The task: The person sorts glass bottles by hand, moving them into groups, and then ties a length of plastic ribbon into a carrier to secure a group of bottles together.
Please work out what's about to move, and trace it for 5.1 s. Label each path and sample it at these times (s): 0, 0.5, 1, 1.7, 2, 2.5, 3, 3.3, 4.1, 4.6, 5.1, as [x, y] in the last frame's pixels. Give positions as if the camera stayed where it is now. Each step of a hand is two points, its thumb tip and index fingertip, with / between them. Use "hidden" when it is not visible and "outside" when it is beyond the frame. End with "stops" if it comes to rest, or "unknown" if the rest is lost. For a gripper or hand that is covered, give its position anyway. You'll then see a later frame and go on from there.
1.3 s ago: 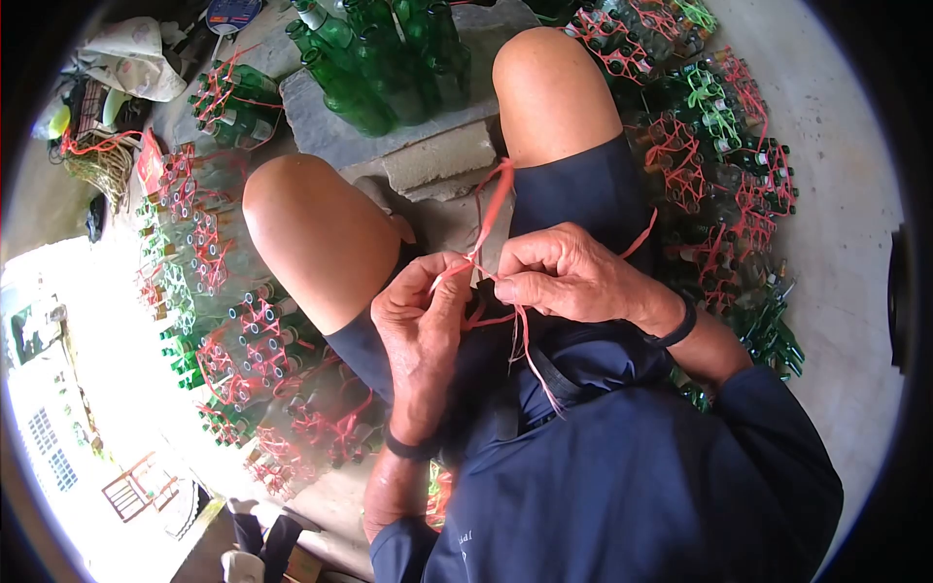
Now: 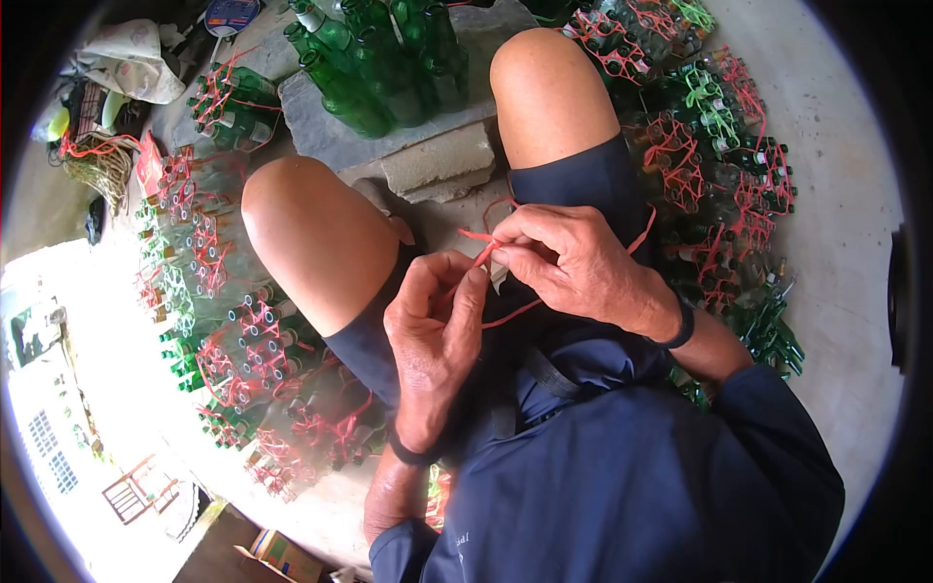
red plastic ribbon: [485, 252] [483, 254] [482, 252] [479, 266] [479, 263] [494, 256] [497, 232] [506, 246] [503, 270] [504, 256] [503, 247]
left hand: [478, 272]/[470, 266] [467, 265]/[479, 259] [479, 263]/[492, 253] [475, 274]/[479, 270] [473, 269]/[475, 265] [482, 265]/[485, 255] [489, 257]/[497, 254] [478, 254]/[492, 251] [452, 245]/[466, 255] [448, 245]/[462, 250] [474, 278]/[461, 257]
right hand: [504, 250]/[506, 238] [504, 254]/[500, 248] [502, 250]/[491, 252] [498, 260]/[489, 261] [495, 267]/[494, 265] [507, 231]/[502, 253] [517, 209]/[506, 218] [523, 231]/[514, 236] [543, 330]/[538, 325] [533, 276]/[528, 267] [539, 273]/[525, 266]

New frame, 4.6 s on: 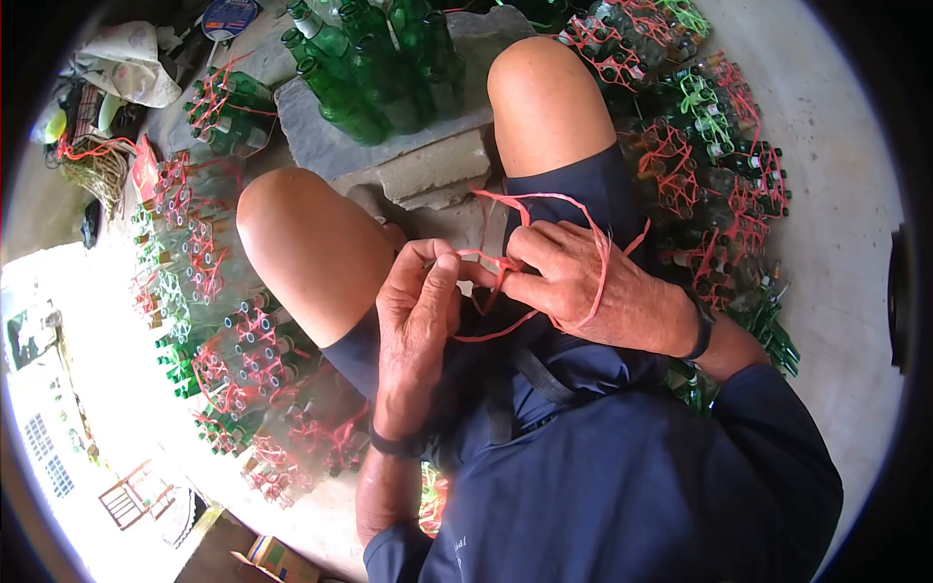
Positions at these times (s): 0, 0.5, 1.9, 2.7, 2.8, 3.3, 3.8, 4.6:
red plastic ribbon: [501, 265] [501, 257] [459, 276] [514, 169] [512, 155] [526, 144] [451, 162] [416, 82]
left hand: [446, 255]/[460, 260] [472, 287]/[459, 267] [206, 311]/[219, 291] [152, 336]/[144, 322] [143, 331]/[167, 343] [200, 219]/[232, 193] [339, 160]/[342, 143] [306, 150]/[334, 175]
right hand: [530, 286]/[526, 277] [536, 282]/[522, 276] [622, 191]/[599, 171] [797, 106]/[781, 97] [792, 113]/[779, 107] [690, 104]/[688, 47] [501, 179]/[511, 190] [508, 45]/[521, 61]

